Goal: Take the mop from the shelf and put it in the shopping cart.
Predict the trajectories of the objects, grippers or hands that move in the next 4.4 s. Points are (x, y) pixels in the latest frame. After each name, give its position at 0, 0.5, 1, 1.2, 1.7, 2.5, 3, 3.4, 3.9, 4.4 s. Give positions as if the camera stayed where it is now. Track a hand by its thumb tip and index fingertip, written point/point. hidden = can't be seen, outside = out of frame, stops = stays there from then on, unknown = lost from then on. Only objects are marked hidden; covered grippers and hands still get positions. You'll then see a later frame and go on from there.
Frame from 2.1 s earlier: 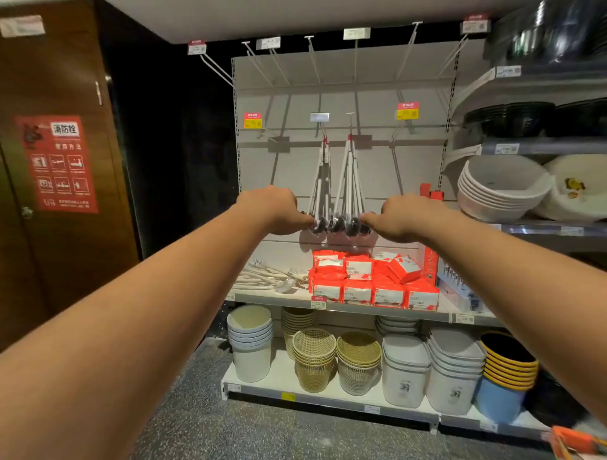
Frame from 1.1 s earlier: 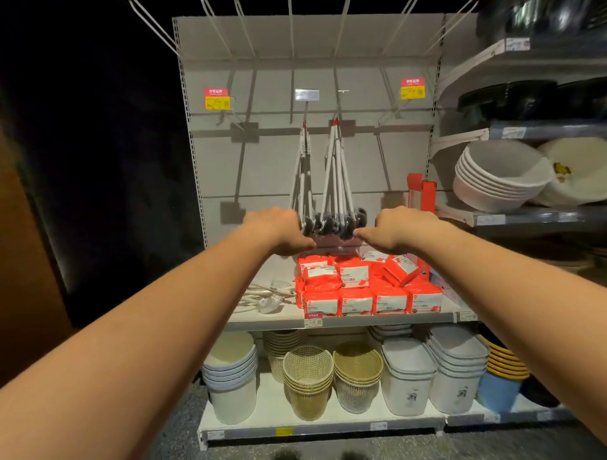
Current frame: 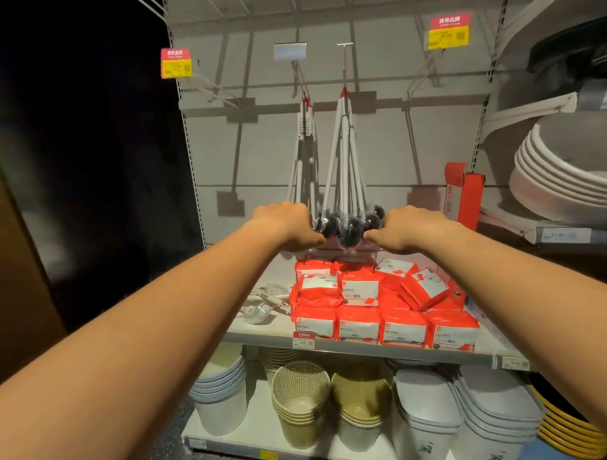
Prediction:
left hand: (325, 235)/(304, 234) (307, 213)/(294, 212) (283, 217)/(274, 216) (288, 216)/(278, 216) (319, 203)/(309, 204) (331, 206)/(319, 208) (307, 210)/(298, 211) (249, 226)/(238, 229) (49, 303)/(24, 316) outside
right hand: (363, 232)/(386, 233) (339, 211)/(358, 216) (308, 215)/(328, 221) (312, 214)/(330, 221) (343, 198)/(358, 201) (357, 204)/(367, 206) (328, 210)/(339, 211) (270, 222)/(280, 223) (75, 290)/(96, 285) outside

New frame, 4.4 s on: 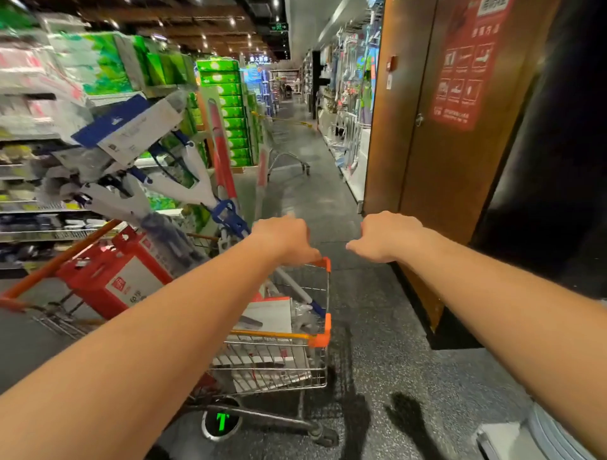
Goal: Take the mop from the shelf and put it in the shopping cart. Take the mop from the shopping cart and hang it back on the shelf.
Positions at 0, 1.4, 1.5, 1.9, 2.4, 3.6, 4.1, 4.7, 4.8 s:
blue and white sponge mop: (203, 195) (203, 195) (203, 195) (205, 210) (196, 217) (243, 83) (324, 37) outside outside
left hand: (320, 252)/(301, 250) (189, 206)/(176, 214) (184, 205)/(170, 214) (174, 191)/(147, 196) (163, 183)/(139, 190) (180, 43)/(137, 22) outside unknown
right hand: (346, 239)/(361, 238) (216, 211)/(228, 210) (211, 210)/(223, 209) (193, 190)/(199, 176) (187, 178)/(198, 165) (198, 30)/(210, 25) outside unknown

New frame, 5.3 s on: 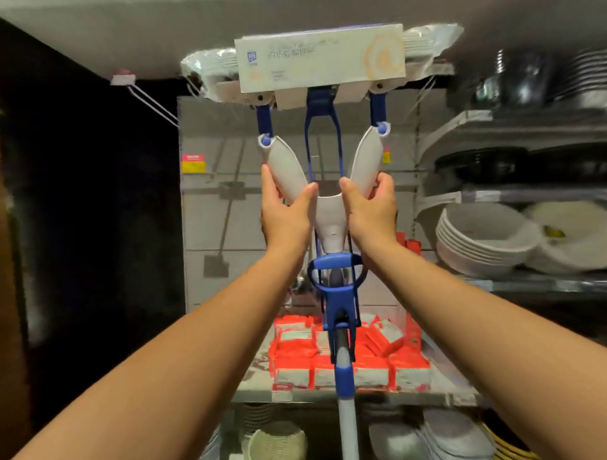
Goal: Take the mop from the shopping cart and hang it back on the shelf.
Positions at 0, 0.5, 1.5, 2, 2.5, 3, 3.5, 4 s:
blue and white sponge mop: (330, 216) (417, 225) (422, 219) (442, 196) (438, 178) (435, 161) (432, 156) (431, 152)
left hand: (314, 184)/(263, 162) (400, 195)/(365, 176) (410, 196)/(386, 179) (431, 176)/(407, 163) (431, 157)/(410, 142) (427, 141)/(406, 129) (427, 138)/(407, 125) (426, 135)/(406, 121)
right hand: (341, 176)/(360, 177) (436, 177)/(449, 181) (438, 191)/(445, 193) (455, 169)/(462, 171) (453, 153)/(458, 155) (449, 137)/(453, 139) (447, 133)/(451, 135) (446, 130)/(450, 130)

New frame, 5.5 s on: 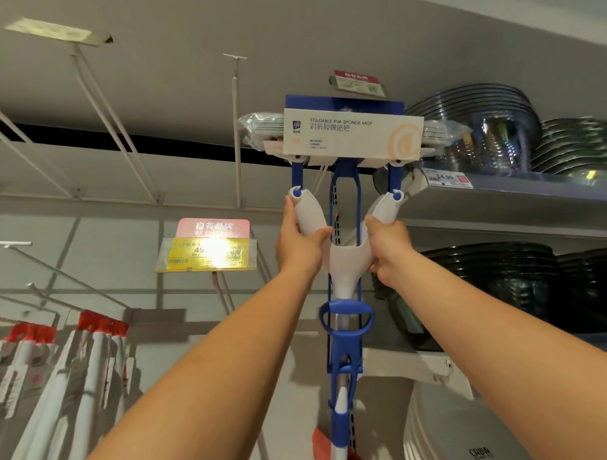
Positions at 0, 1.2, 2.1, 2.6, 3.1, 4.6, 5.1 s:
blue and white sponge mop: (348, 263) (343, 257) (340, 253) (335, 260) (349, 253) (340, 268) (325, 281)
left hand: (329, 229)/(285, 194) (331, 223)/(294, 188) (326, 209)/(293, 181) (321, 226)/(287, 193) (342, 209)/(300, 175) (303, 156)/(302, 184) (285, 180)/(292, 198)
right hand: (366, 217)/(377, 221) (370, 210)/(380, 216) (373, 203)/(382, 208) (360, 212)/(374, 215) (386, 196)/(381, 210) (377, 153)/(372, 169) (366, 183)/(357, 196)

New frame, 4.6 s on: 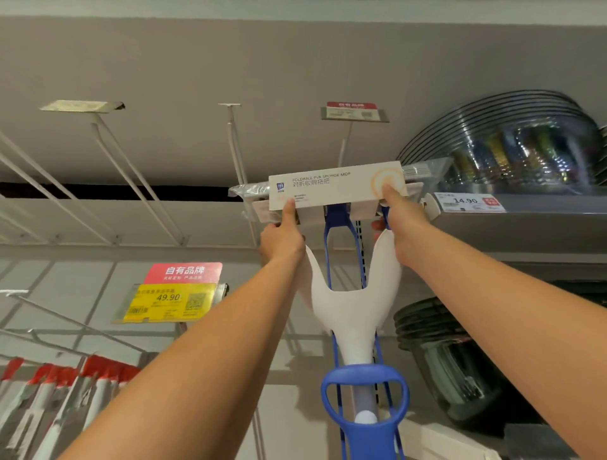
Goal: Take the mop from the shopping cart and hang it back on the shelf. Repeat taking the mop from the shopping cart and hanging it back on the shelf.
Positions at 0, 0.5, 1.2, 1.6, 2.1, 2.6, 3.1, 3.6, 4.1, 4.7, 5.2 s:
blue and white sponge mop: (353, 314) (340, 329) (338, 345) (337, 343) (330, 340) (330, 340) (330, 340) hidden hidden hidden hidden
left hand: (292, 192)/(301, 221) (283, 219)/(294, 236) (295, 260)/(293, 275) (301, 288)/(295, 282) (291, 359)/(277, 358) (245, 441)/(224, 450) outside unknown
right hand: (381, 183)/(377, 201) (376, 216)/(367, 231) (360, 252)/(356, 267) (350, 285)/(356, 283) (326, 358)/(335, 358) (317, 430)/(332, 442) outside unknown

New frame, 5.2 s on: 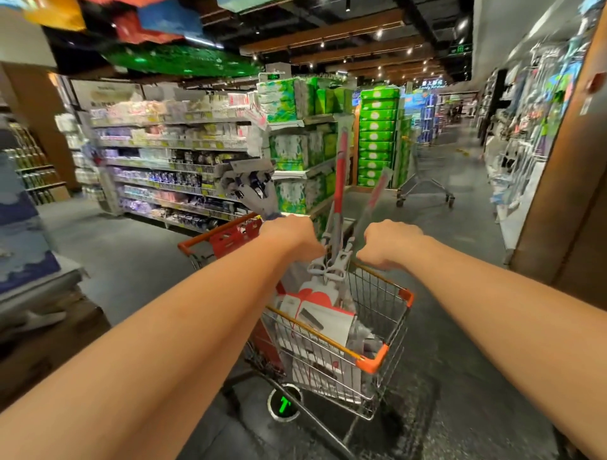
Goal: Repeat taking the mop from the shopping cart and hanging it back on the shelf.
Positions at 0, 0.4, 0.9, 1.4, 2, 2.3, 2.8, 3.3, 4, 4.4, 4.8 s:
blue and white sponge mop in plastic sleeve: (267, 206) (267, 206) (267, 206) (267, 206) (266, 207) (270, 213) (273, 216) (261, 164) (246, 116) (253, 97) (269, 53)
left hand: (319, 247)/(305, 252) (284, 232)/(277, 235) (268, 210)/(267, 209) (266, 197)/(258, 200) (252, 190)/(242, 189) (254, 187)/(240, 190) (253, 186)/(242, 186) (239, 136)/(230, 137) (211, 86)/(193, 83) (209, 60)/(191, 55) outside
right hand: (361, 248)/(369, 245) (325, 233)/(332, 232) (301, 211)/(307, 211) (286, 200)/(291, 201) (266, 192)/(271, 191) (262, 191)/(271, 187) (266, 189)/(273, 192) (256, 135)/(265, 138) (229, 77)/(244, 80) (228, 50)/(244, 52) outside

